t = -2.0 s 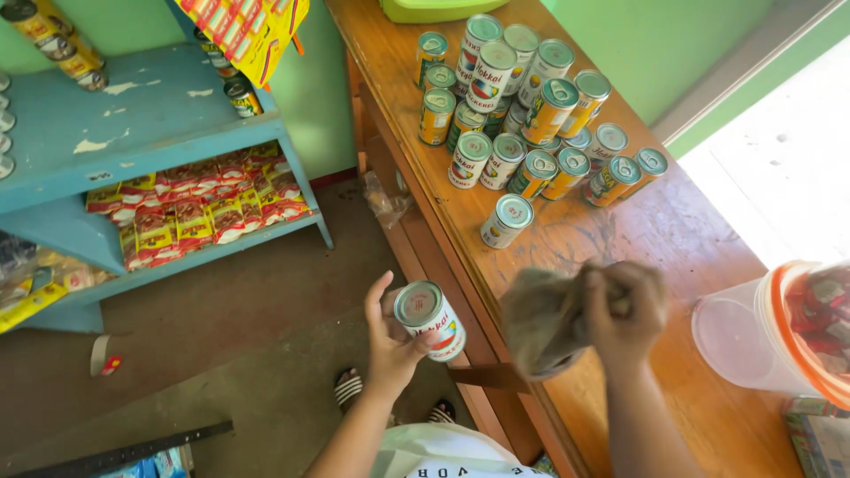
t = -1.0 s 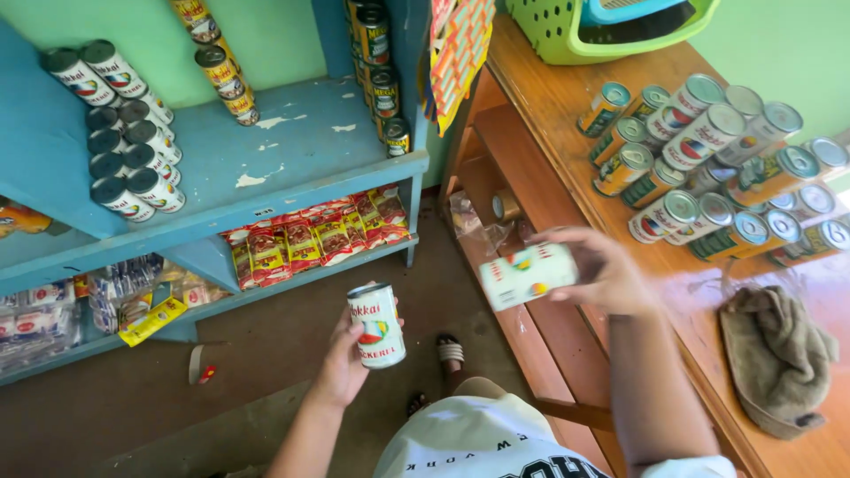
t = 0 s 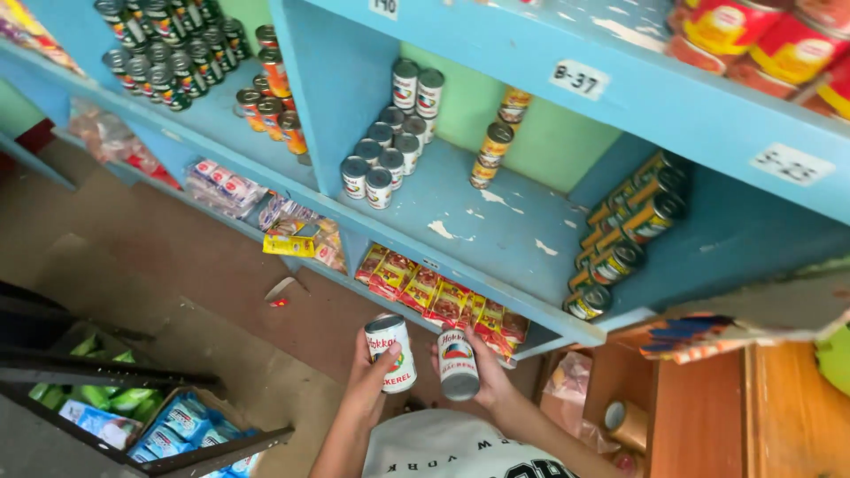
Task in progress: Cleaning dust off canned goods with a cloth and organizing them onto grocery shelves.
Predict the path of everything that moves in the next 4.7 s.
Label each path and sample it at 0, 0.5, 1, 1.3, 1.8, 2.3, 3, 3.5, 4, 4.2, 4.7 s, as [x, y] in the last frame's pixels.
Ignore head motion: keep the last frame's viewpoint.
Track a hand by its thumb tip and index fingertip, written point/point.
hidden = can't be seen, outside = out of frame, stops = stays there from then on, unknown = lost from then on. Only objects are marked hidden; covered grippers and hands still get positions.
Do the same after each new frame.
white Hokkai mackerel can: [390, 353] [322, 303] [301, 239] [306, 232] [317, 236] [316, 234] [397, 137] hidden hidden hidden hidden
white Hokkai mackerel can: [457, 362] [429, 151] [425, 119] [420, 120] hidden hidden hidden hidden hidden hidden hidden
left hand: [396, 350]/[386, 320] [335, 311]/[310, 278] [313, 257]/[297, 219] [312, 253]/[307, 216] [320, 257]/[319, 221] [320, 253]/[319, 216] [316, 237]/[314, 209] [314, 250]/[318, 228] stops
right hand: [469, 326]/[445, 331] [427, 159]/[436, 119] [417, 121]/[434, 87] [422, 117]/[435, 99] [397, 113]/[408, 97] [384, 107]/[391, 93] [392, 153]/[407, 136] [384, 145]/[396, 128] [414, 221]/[422, 203] [415, 231]/[421, 214] [371, 145]/[373, 133]

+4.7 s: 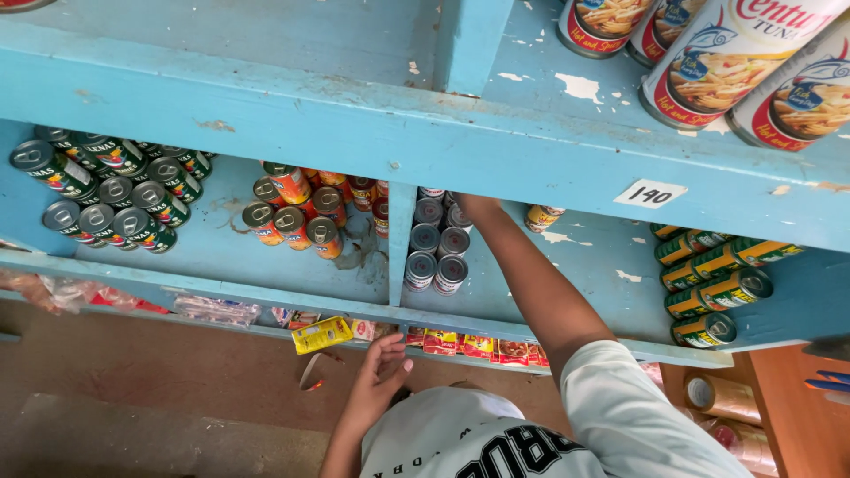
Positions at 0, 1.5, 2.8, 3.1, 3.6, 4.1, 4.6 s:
left hand: [409, 367]/[401, 337] outside outside outside outside outside outside
right hand: [438, 228]/[436, 213] outside unknown

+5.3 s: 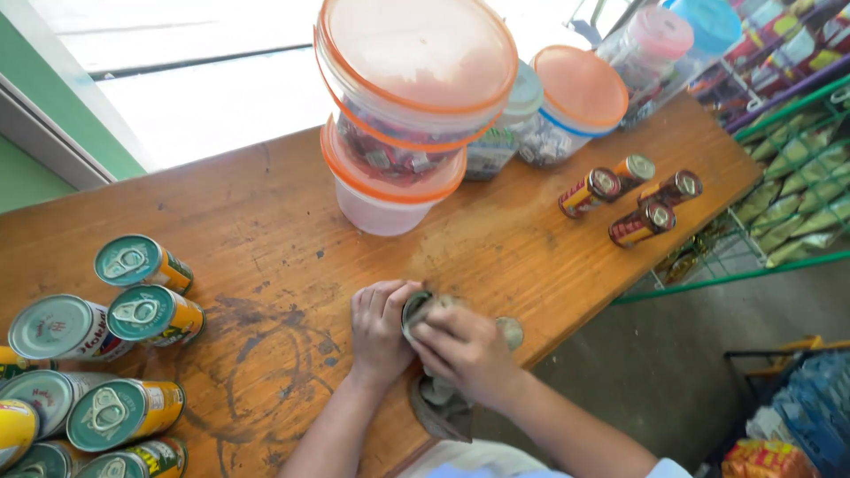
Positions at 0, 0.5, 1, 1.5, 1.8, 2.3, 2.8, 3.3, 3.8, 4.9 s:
grey-brown cleaning cloth: [448, 372] [452, 371] [454, 370] [506, 359] [515, 376] [505, 367] [484, 378] [505, 383] [460, 393] [445, 368]
white Hokkai mackerel can: [416, 319] [425, 328] [434, 324] [471, 321] [472, 328] [466, 328] [454, 329] [454, 320] [456, 332] hidden
left hand: [423, 309]/[418, 284] [440, 327]/[427, 296] [449, 331]/[433, 296] [468, 317]/[456, 298] [466, 319]/[454, 303] [465, 318]/[450, 303] [456, 317]/[437, 295] [451, 311]/[432, 294] [447, 318]/[447, 298] [447, 335]/[431, 298]
right hand: [418, 338]/[416, 326] [438, 322]/[437, 309] [446, 320]/[450, 312] [474, 343]/[477, 339] [481, 337]/[487, 335] [477, 338]/[481, 341] [478, 316]/[483, 311] [480, 333]/[481, 337] [463, 329]/[464, 324] [436, 360]/[433, 328]

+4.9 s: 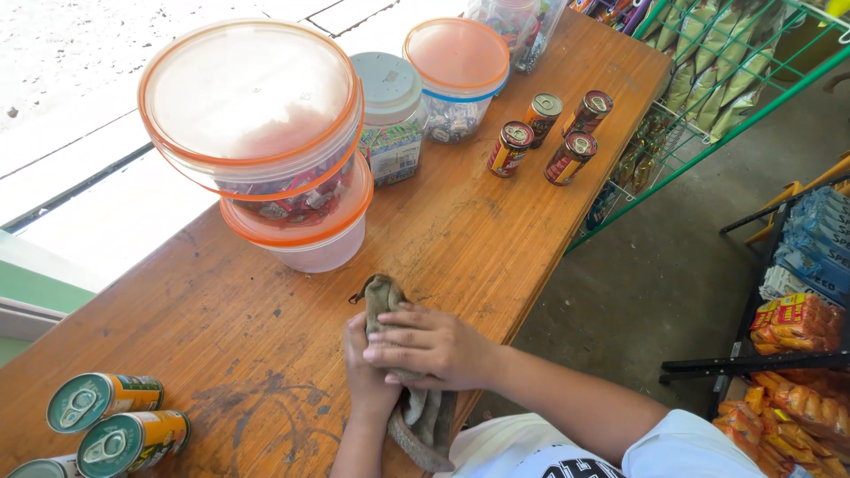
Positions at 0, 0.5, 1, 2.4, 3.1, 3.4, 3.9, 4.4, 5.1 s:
grey-brown cleaning cloth: [405, 378] [403, 390] [369, 378] [369, 380] [383, 379] [381, 379] [369, 273] [359, 317] [363, 363]
white Hokkai mackerel can: hidden [343, 331] [323, 327] [305, 324] [337, 323] hidden hidden hidden [297, 331]
left hand: [406, 341]/[376, 315] [324, 328]/[354, 315] [305, 336]/[340, 304] [286, 326]/[313, 291] [362, 319]/[313, 294] [326, 313]/[313, 304] unknown
right hand: [387, 378]/[371, 351] [377, 384]/[355, 351] [331, 431]/[301, 398] [319, 381]/[306, 326] [360, 309]/[343, 270] [347, 377]/[336, 327] [393, 307]/[377, 277] [359, 354]/[352, 317] [348, 367]/[349, 333]

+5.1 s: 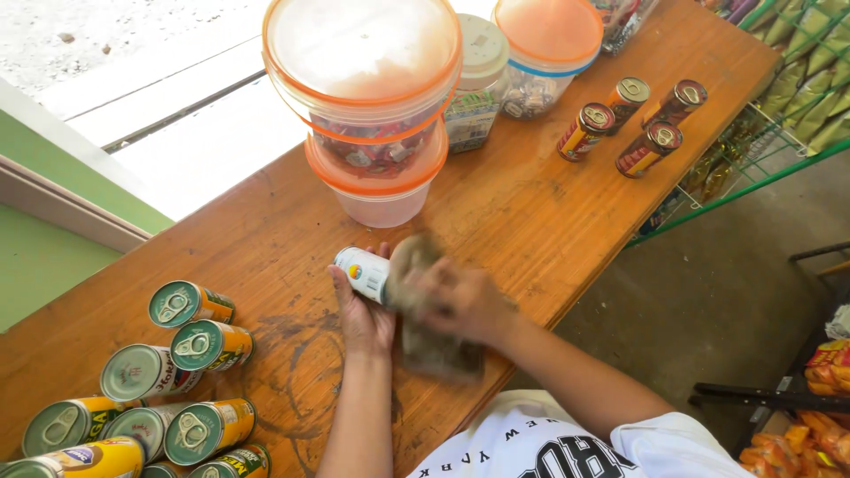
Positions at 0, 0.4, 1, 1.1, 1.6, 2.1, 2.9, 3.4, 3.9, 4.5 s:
grey-brown cleaning cloth: [428, 312] [425, 326] [436, 344] [435, 349] [442, 363] [457, 267] [502, 258] [521, 263] [521, 269] [525, 280]
white Hokkai mackerel can: [365, 274] [363, 278] [381, 279] [384, 282] [391, 288] [416, 287] [443, 282] [445, 275] stops
yellow and green Mega sardine can: hidden hidden hidden hidden hidden hidden outside outside outside [372, 391]
left hand: [332, 266]/[362, 250] [325, 269]/[355, 257] [354, 269]/[350, 269] [363, 269]/[350, 266] [424, 285]/[360, 280] [446, 281]/[389, 270] [471, 297]/[436, 251] [403, 272]/[379, 248] outside [411, 394]/[363, 403]
right hand: [414, 313]/[419, 282] [402, 329]/[399, 310] [419, 297]/[429, 284] [413, 319]/[429, 301] [418, 326]/[413, 318] [460, 273]/[451, 243] [504, 231]/[497, 204] [523, 223]/[527, 204] [520, 232]/[515, 212] [525, 237]/[519, 216]

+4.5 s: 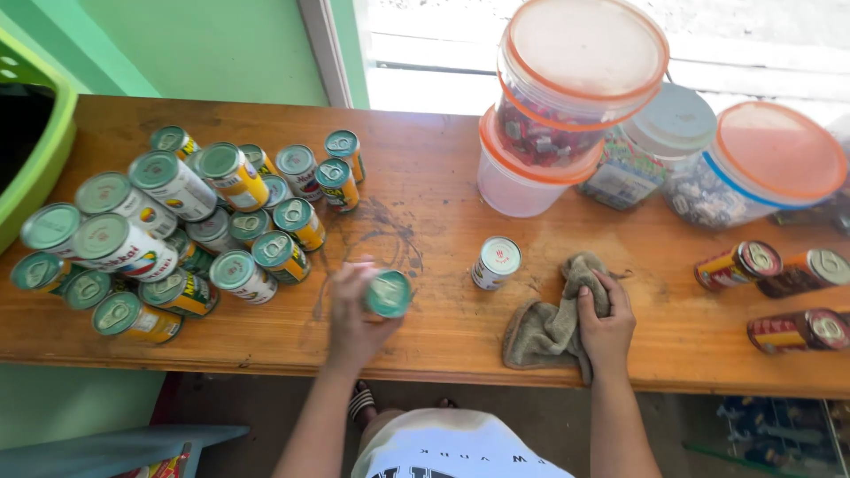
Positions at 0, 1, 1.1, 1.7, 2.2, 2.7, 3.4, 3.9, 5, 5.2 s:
grey-brown cleaning cloth: [555, 323] [491, 342] [507, 338] [478, 348] [481, 343] [514, 336] [482, 340] [486, 364] [530, 333] [539, 353]
yellow and green Mega sardine can: [385, 296] [452, 330] [449, 327] [449, 326] [448, 322] [443, 318] [442, 319] [445, 320] [448, 322] [453, 326]
left hand: [405, 304]/[375, 269] [469, 338]/[464, 301] [470, 337]/[460, 296] [468, 329]/[462, 295] [464, 333]/[462, 293] [460, 334]/[458, 291] [461, 331]/[456, 290] [465, 333]/[458, 292] [464, 330]/[459, 294] [468, 333]/[464, 299]
right hand: [583, 290]/[592, 271] [488, 333]/[490, 319] [484, 353]/[482, 335] [491, 326]/[491, 302] [489, 336]/[491, 307] [472, 319]/[467, 307] [458, 310]/[461, 293] [476, 332]/[476, 315] [481, 317]/[480, 310] [478, 333]/[478, 332]

